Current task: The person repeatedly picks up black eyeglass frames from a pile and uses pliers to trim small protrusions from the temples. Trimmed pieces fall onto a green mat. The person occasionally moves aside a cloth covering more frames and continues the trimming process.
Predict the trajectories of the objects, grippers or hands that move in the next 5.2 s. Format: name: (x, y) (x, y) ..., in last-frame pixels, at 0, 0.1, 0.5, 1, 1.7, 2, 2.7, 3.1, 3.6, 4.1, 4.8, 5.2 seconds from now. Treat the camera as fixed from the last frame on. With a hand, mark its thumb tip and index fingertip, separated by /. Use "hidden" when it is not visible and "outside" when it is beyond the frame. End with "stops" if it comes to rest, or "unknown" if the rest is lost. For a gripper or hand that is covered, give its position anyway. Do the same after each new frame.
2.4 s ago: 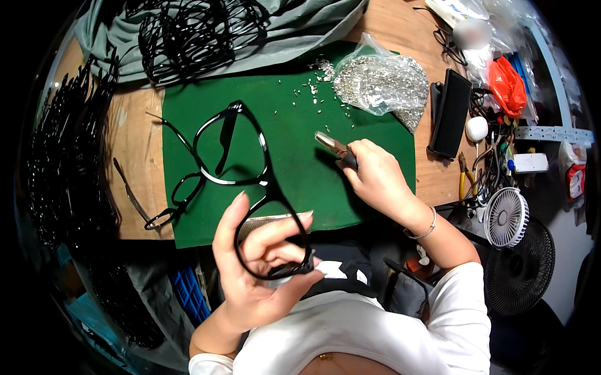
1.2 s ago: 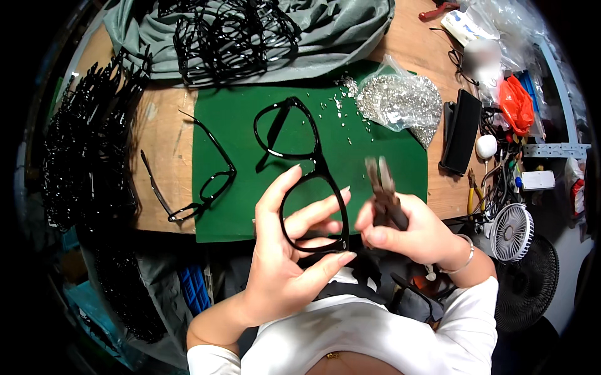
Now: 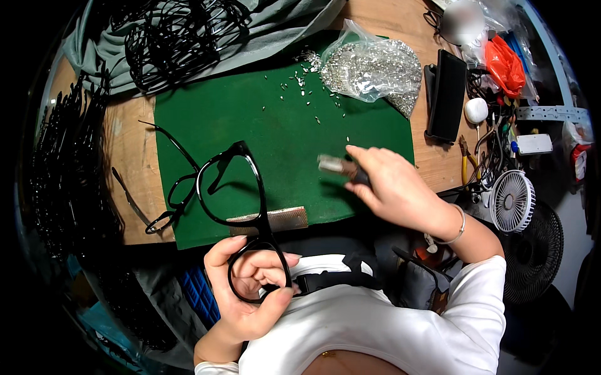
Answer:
dark-handled flat pliers: (353, 172) (348, 156) (332, 157) (329, 159) (320, 171) (313, 181) (335, 237) (335, 202) (321, 180) (325, 190) (315, 161) (327, 129)
black eyeglass frame: (261, 230) (271, 222) (276, 244) (283, 241) (288, 242) (285, 260) (288, 274) (281, 270) (169, 186) (161, 203) stops
black eyeglass frame: hidden hidden hidden hidden hidden hidden hidden hidden hidden (147, 70) (236, 194) (263, 190)
left hand: (292, 286)/(239, 226) (301, 279)/(248, 218) (286, 259)/(297, 259) (303, 250)/(289, 211) (315, 252)/(294, 207) (310, 273)/(295, 219) (299, 289)/(298, 244) (296, 282)/(293, 233) (185, 191)/(167, 174) (157, 86)/(150, 84) (266, 276)/(211, 217) (304, 275)/(226, 194)
right hand: (353, 187)/(354, 155) (350, 173)/(352, 155) (341, 165)/(342, 153) (341, 166)/(340, 156) (295, 197)/(301, 199) (299, 210)/(305, 220) (324, 259)/(339, 241) (328, 228)/(338, 215) (314, 200)/(321, 188) (322, 203)/(326, 191) (341, 166)/(328, 136) (336, 144)/(338, 133)

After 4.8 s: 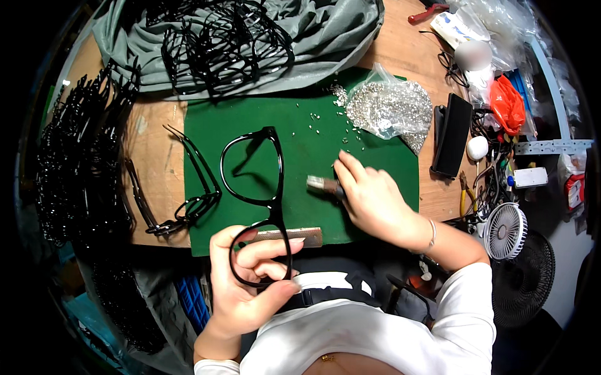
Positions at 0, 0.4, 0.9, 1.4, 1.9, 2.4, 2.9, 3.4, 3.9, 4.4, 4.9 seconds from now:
dark-handled flat pliers: (332, 187) (344, 158) (357, 179) (364, 199) (353, 216) (350, 262) (359, 226) (334, 161) (329, 163) (343, 184) (341, 186)
black eyeglass frame: (272, 210) (296, 208) (296, 187) (314, 176) (311, 183) (291, 191) (287, 176) (298, 251) (308, 254) (307, 253) (321, 253)
left hand: (293, 284)/(247, 228) (322, 285)/(265, 209) (338, 253)/(279, 196) (345, 243)/(298, 187) (338, 263)/(289, 191) (318, 270)/(268, 195) (321, 254)/(272, 183) (309, 307)/(281, 240) (315, 263)/(310, 245) (320, 259)/(300, 222) (333, 263)/(315, 220)
right hand: (354, 193)/(346, 165) (351, 173)/(354, 163) (354, 196)/(355, 185) (347, 229)/(348, 227) (342, 256)/(329, 245) (345, 284)/(352, 269) (351, 257)/(353, 238) (342, 174)/(345, 163) (343, 173)/(342, 165) (339, 202)/(340, 191) (323, 216)/(323, 214)

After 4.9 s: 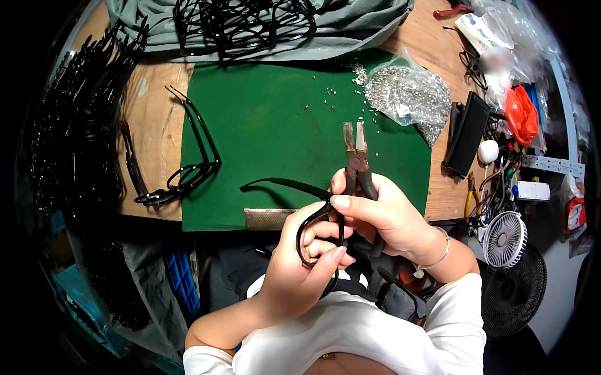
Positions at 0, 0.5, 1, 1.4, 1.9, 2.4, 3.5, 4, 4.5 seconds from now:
dark-handled flat pliers: (359, 167) (370, 173) (370, 181) (381, 189) (354, 243) (344, 199) (385, 194) (361, 146) (391, 208)
black eyeglass frame: (329, 239) (330, 255) (331, 252) (312, 263) (306, 272) (309, 268) hidden (186, 182) (186, 182)
black eyeglass frame: hidden hidden hidden hidden hidden hidden (251, 26) (278, 178) (322, 158)
left hand: (340, 251)/(325, 202) (339, 268)/(323, 211) (340, 265)/(324, 211) (318, 282)/(318, 229) (309, 289)/(319, 246) (314, 281)/(319, 236) (258, 31)/(254, 26) (237, 243)/(234, 199) (343, 244)/(293, 167)
right hand: (336, 197)/(336, 195) (344, 204)/(343, 203) (339, 205)/(340, 200) (354, 223)/(353, 216) (343, 264)/(357, 250) (342, 220)/(347, 203) (373, 209)/(374, 198) (365, 160)/(367, 152) (366, 219)/(366, 211)

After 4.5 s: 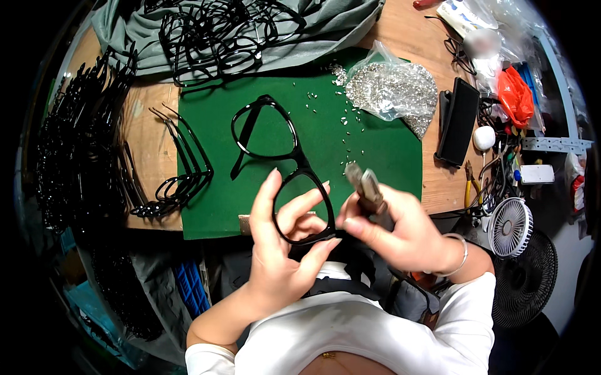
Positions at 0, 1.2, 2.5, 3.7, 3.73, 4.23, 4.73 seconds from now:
dark-handled flat pliers: (374, 204) (341, 252) (351, 164) (355, 181) (356, 181) (362, 214) (347, 243)
black eyeglass frame: (299, 161) (274, 176) (294, 247) (309, 255) (308, 256) (295, 271) (301, 275)
left hand: (329, 243)/(270, 173) (305, 260)/(245, 179) (302, 256)/(299, 246) (323, 272)/(310, 218) (323, 272)/(310, 219) (303, 290)/(304, 237) (304, 292)/(308, 246)
right hand: (348, 217)/(350, 209) (333, 276)/(345, 261) (348, 179)/(355, 171) (321, 212)/(326, 211) (321, 212)/(326, 211) (344, 248)/(344, 239) (335, 263)/(349, 247)

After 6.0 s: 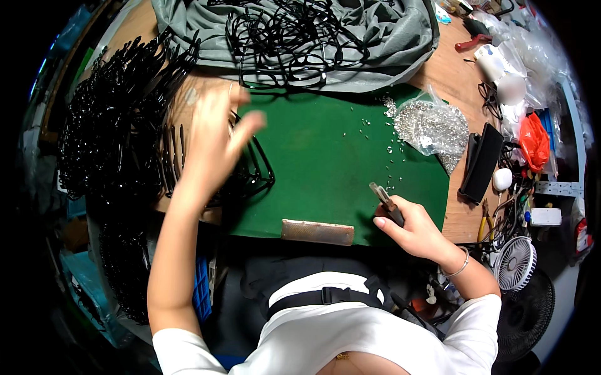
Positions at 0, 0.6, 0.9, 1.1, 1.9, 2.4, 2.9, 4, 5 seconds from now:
dark-handled flat pliers: (391, 207) (387, 193) (383, 193) (413, 206) (411, 213) (391, 268) (386, 255) (388, 204) (396, 209)
black eyeglass frame: hidden (352, 190) (342, 200) (352, 183) (375, 176) (349, 187) (348, 183) (342, 253) (346, 270)
left hand: (254, 121)/(241, 96) (330, 249)/(300, 195) (355, 276)/(300, 192) (366, 256)/(333, 182) (387, 251)/(355, 177) (362, 273)/(323, 186) (360, 260)/(327, 181) (347, 266)/(344, 242) (346, 291)/(349, 241)
right hand: (376, 224)/(381, 217) (389, 203)/(393, 193) (387, 204)/(392, 195) (393, 223)/(397, 216) (390, 239)/(388, 237) (386, 289)/(379, 280) (383, 277)/(382, 257) (380, 217)/(383, 208) (374, 240)/(374, 237)

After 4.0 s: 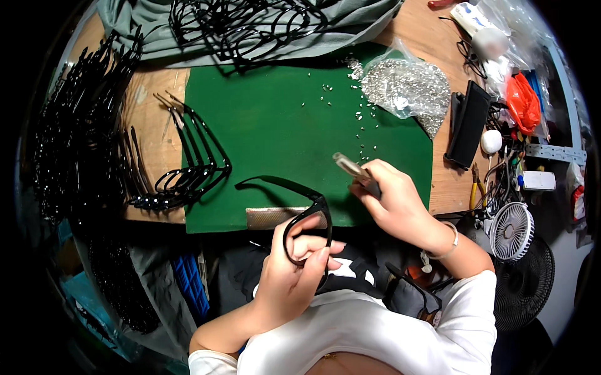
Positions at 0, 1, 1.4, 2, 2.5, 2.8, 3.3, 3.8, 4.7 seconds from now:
dark-handled flat pliers: (364, 178) (371, 186) (362, 240) (357, 238) (352, 204) (349, 208) (349, 189) (349, 191) (359, 195)
black eyeglass frame: (315, 239) (319, 261) (312, 267) (314, 271) (320, 265) (320, 261) (322, 258) (324, 255) (329, 256)
left hand: (322, 254)/(316, 227) (322, 284)/(319, 226) (315, 288)/(320, 241) (316, 292)/(322, 247) (320, 285)/(323, 237) (324, 279)/(324, 234) (328, 277)/(327, 232) (329, 273)/(328, 228) (335, 274)/(333, 227)
right hand: (357, 193)/(359, 183) (346, 225)/(348, 220) (356, 265)/(356, 250) (349, 267)/(363, 245) (336, 228)/(341, 220) (329, 228)/(332, 220) (329, 216)/(333, 225) (327, 212)/(334, 221) (338, 210)/(334, 216)

